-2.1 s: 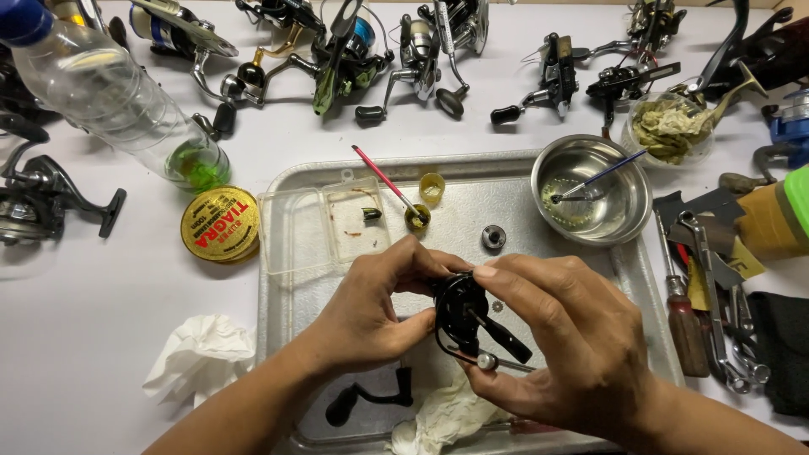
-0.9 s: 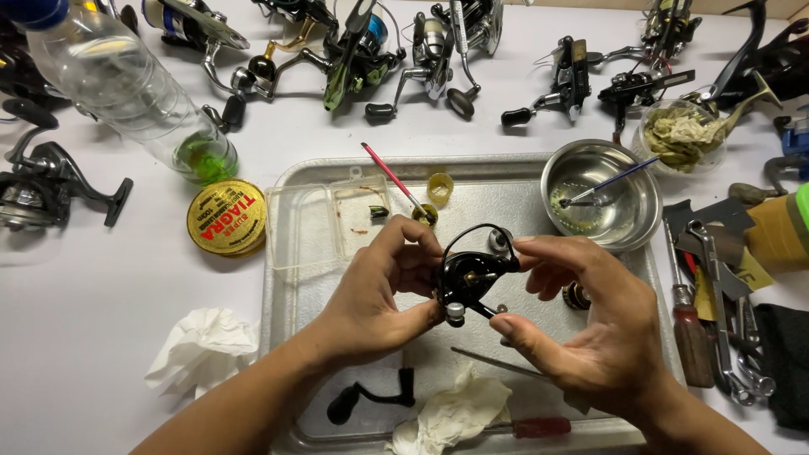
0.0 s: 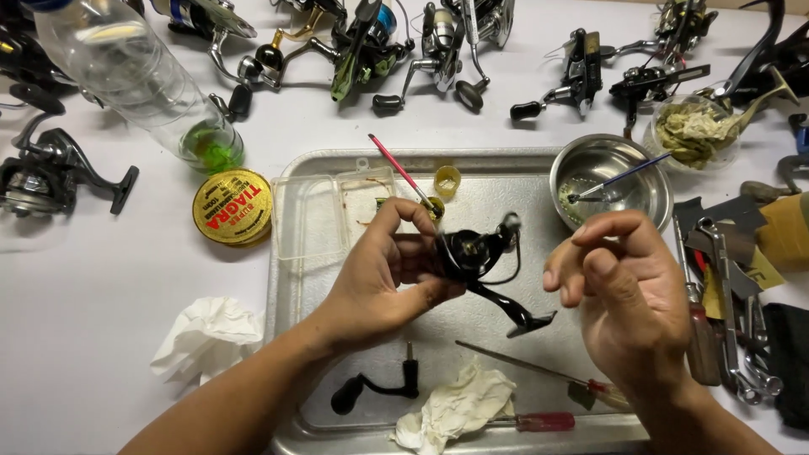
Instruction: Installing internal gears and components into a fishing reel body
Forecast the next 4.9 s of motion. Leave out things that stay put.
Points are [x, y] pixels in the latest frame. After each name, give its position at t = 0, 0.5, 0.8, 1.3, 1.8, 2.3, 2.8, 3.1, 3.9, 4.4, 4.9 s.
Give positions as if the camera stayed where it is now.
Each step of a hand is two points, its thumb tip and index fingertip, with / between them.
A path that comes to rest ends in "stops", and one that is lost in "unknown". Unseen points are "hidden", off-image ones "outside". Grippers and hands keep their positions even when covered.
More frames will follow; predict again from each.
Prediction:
black fishing reel body: [463, 257] [410, 208] [410, 208] [407, 203] [391, 191] [388, 190] [380, 186] [394, 192] [443, 249] [460, 272] [463, 285]
stained crumpled tissue: [456, 407] [456, 407] [456, 407] [441, 412] [419, 291] [419, 260] [436, 327] [459, 403] stops
small metal nut: hidden [432, 285] [432, 285] [432, 285] [432, 285] [432, 285] [432, 285] [432, 285] [479, 278] [511, 274] hidden
left hand: [453, 287]/[432, 239] [410, 242]/[401, 185] [412, 243]/[406, 189] [409, 237]/[399, 184] [391, 226]/[378, 174] [391, 225]/[376, 173] [383, 220]/[370, 172] [397, 225]/[381, 173] [444, 280]/[436, 218] [459, 299]/[465, 242] [462, 311]/[478, 260]
right hand: [599, 258]/[581, 244] [467, 277]/[470, 267] [438, 269]/[439, 268] [450, 389]/[447, 354] [455, 290]/[472, 290] [467, 268]/[434, 272] [470, 346]/[478, 341] [494, 314]/[484, 302] [502, 280]/[498, 256] [511, 278]/[516, 272] [496, 294]/[504, 287]

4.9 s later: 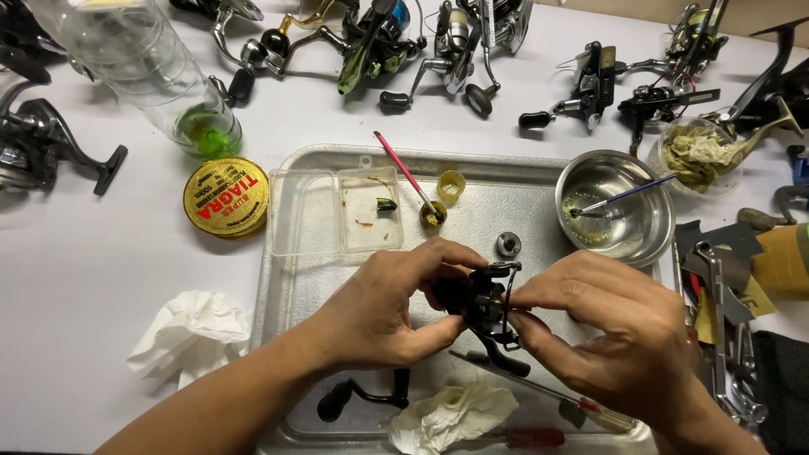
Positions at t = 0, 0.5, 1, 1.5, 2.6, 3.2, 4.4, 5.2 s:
right hand: [505, 308]/[514, 302] [502, 307]/[505, 296] [498, 303]/[504, 293] [499, 301]/[502, 290] [499, 301]/[506, 287] [504, 305]/[509, 285] [502, 303]/[510, 292] [503, 303]/[512, 293]

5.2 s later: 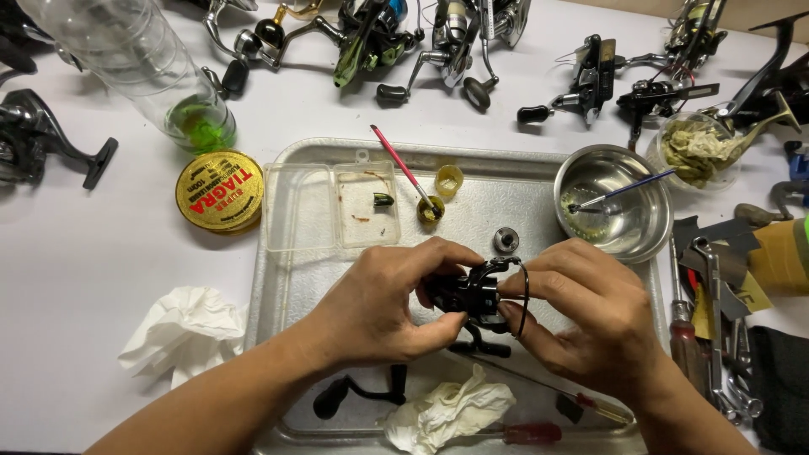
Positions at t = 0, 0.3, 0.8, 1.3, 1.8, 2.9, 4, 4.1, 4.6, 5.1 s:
left hand: [459, 311]/[481, 269] [460, 312]/[481, 268] [461, 313]/[481, 269] [462, 313]/[481, 269] [461, 315]/[481, 273] [469, 316]/[477, 261] stops
right hand: [500, 298]/[509, 288] [499, 298]/[504, 284] [500, 298]/[508, 288] [498, 299]/[508, 286] [497, 305]/[506, 291] [481, 308]/[495, 293] [482, 303]/[488, 298] [483, 306]/[497, 298] [485, 303]/[494, 298] [488, 300]/[497, 301]

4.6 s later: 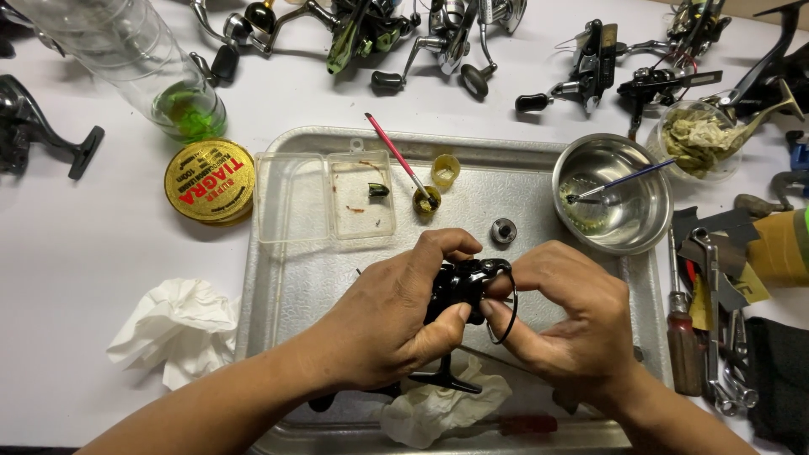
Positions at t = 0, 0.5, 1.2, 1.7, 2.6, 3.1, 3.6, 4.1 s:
right hand: [483, 296]/[493, 291] [487, 293]/[495, 294] [485, 303]/[489, 289] [488, 296]/[502, 276] [481, 295]/[490, 280] stops

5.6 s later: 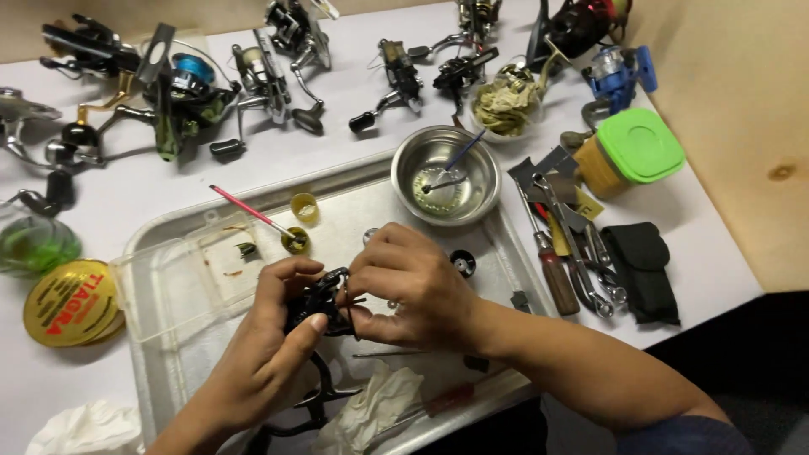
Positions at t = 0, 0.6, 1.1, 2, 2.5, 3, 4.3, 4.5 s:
black fishing reel body: [319, 303] [320, 308] [323, 314] [302, 301] [306, 305] [308, 308] [303, 364] [297, 361]
silver offset ring wrench: [568, 240] [568, 240] [568, 240] [568, 240] [559, 243] [602, 242] [444, 346] [439, 349]
left hand: [316, 317]/[316, 267] [321, 321]/[319, 272] [320, 326]/[326, 279] [306, 313]/[308, 273] [309, 317]/[313, 278] [313, 324]/[317, 281] [297, 387]/[330, 331] [294, 385]/[323, 328]
right hand: [336, 302]/[345, 296] [342, 310]/[351, 299] [336, 317]/[349, 309] [611, 203]/[602, 190] [561, 244]/[566, 239] [603, 242]/[606, 238] [439, 348]/[440, 357] [430, 351]/[435, 363]

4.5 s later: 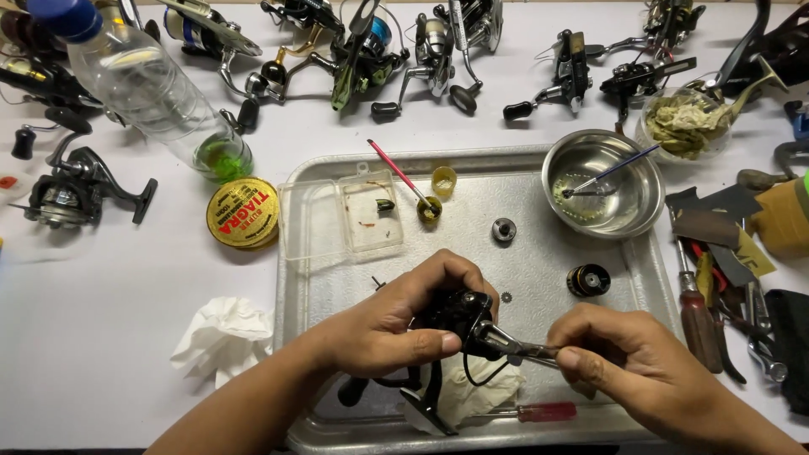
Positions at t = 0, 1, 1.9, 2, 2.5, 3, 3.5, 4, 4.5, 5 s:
black fishing reel body: [455, 320] [457, 320] [449, 312] [450, 311] [453, 318] [455, 327] [423, 237] [386, 210] [364, 197] [380, 208]
silver offset ring wrench: [571, 355] [563, 358] [557, 358] [557, 359] [561, 358] [567, 361] [745, 309] [698, 302] [693, 298] [697, 304]
left hand: [455, 341]/[480, 297] [454, 340]/[482, 302] [453, 336]/[468, 298] [453, 339]/[471, 297] [458, 343]/[474, 305] [452, 350]/[479, 311] [425, 251]/[421, 210] [387, 218]/[378, 188] [361, 197]/[346, 183] [380, 210]/[370, 190]
right hand: [560, 354]/[557, 369] [557, 359]/[549, 366] [553, 358]/[549, 365] [552, 358]/[549, 365] [557, 358]/[555, 370] [571, 361]/[564, 368] [759, 286]/[757, 280] [709, 281]/[712, 277] [723, 282]/[722, 276] unknown

